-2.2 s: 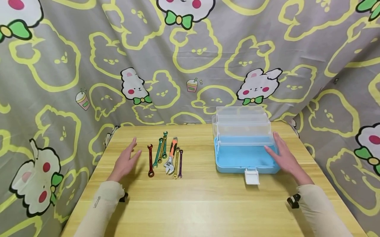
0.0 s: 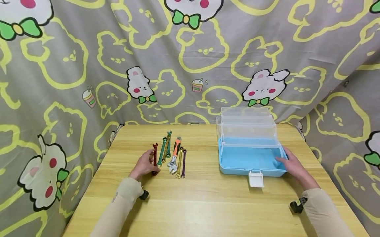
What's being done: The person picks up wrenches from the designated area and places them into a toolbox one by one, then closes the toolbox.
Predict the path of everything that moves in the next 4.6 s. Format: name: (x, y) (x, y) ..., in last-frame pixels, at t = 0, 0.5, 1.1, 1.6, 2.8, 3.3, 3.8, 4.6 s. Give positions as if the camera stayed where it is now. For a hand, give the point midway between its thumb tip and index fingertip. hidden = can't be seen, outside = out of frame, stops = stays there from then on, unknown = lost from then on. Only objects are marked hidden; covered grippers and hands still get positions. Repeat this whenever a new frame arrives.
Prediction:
red combination wrench: (155, 159) (155, 158) (153, 155) (152, 155) (151, 151) (156, 147) (175, 142) (207, 141)
left hand: (156, 160) (153, 164) (147, 164) (147, 164) (147, 160) (152, 157) (170, 151) (202, 150)

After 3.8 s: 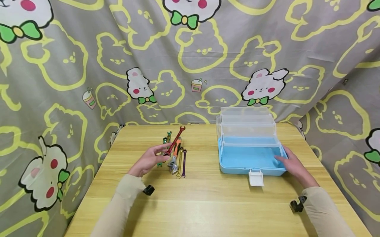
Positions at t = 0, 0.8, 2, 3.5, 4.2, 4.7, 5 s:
red combination wrench: (175, 142) (206, 140) (224, 141) (235, 132) (239, 132) stops
left hand: (170, 151) (201, 150) (218, 147) (227, 137) stops

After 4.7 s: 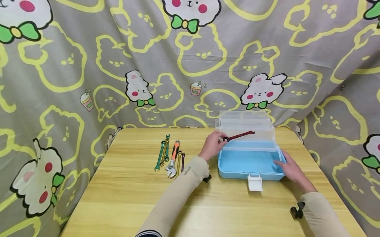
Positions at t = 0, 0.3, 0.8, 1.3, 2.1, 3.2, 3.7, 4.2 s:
left hand: (228, 141) (229, 140) (227, 141) (194, 148) (173, 165) (171, 166) (171, 168) (171, 169)

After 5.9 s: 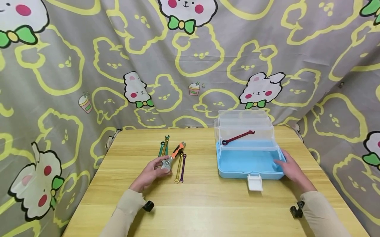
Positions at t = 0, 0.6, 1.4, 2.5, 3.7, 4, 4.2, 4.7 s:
orange-handled adjustable wrench: (173, 156) (175, 152) (187, 148) (219, 146) (230, 145) (232, 143) (234, 142) (237, 141)
left hand: (168, 165) (168, 161) (181, 158) (211, 153) (222, 150) (226, 149) (228, 147) (232, 147)

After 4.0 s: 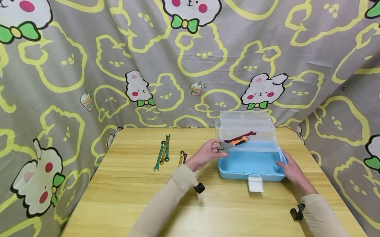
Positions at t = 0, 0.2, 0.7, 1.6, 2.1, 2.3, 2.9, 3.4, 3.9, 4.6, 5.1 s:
orange-handled adjustable wrench: (234, 144) (236, 143) (239, 142) (242, 140) (245, 140) (245, 140) (246, 139) stops
left hand: (227, 149) (229, 148) (233, 148) (235, 145) (235, 144) (236, 144) (236, 142) (236, 142) (236, 142) (233, 142) (198, 149)

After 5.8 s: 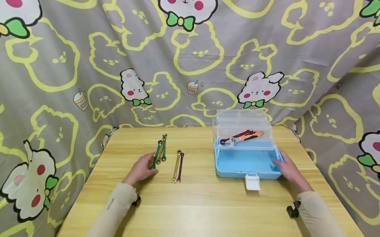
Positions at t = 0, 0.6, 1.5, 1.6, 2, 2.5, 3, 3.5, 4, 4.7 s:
teal green combination wrench: (157, 155) (157, 155) (156, 154) (155, 153) (155, 153) (154, 152) (153, 151) (151, 151) (150, 151) (156, 145)
left hand: (156, 162) (155, 165) (150, 165) (149, 165) (150, 163) (148, 160) (146, 159) (143, 159) (141, 158) (145, 153)

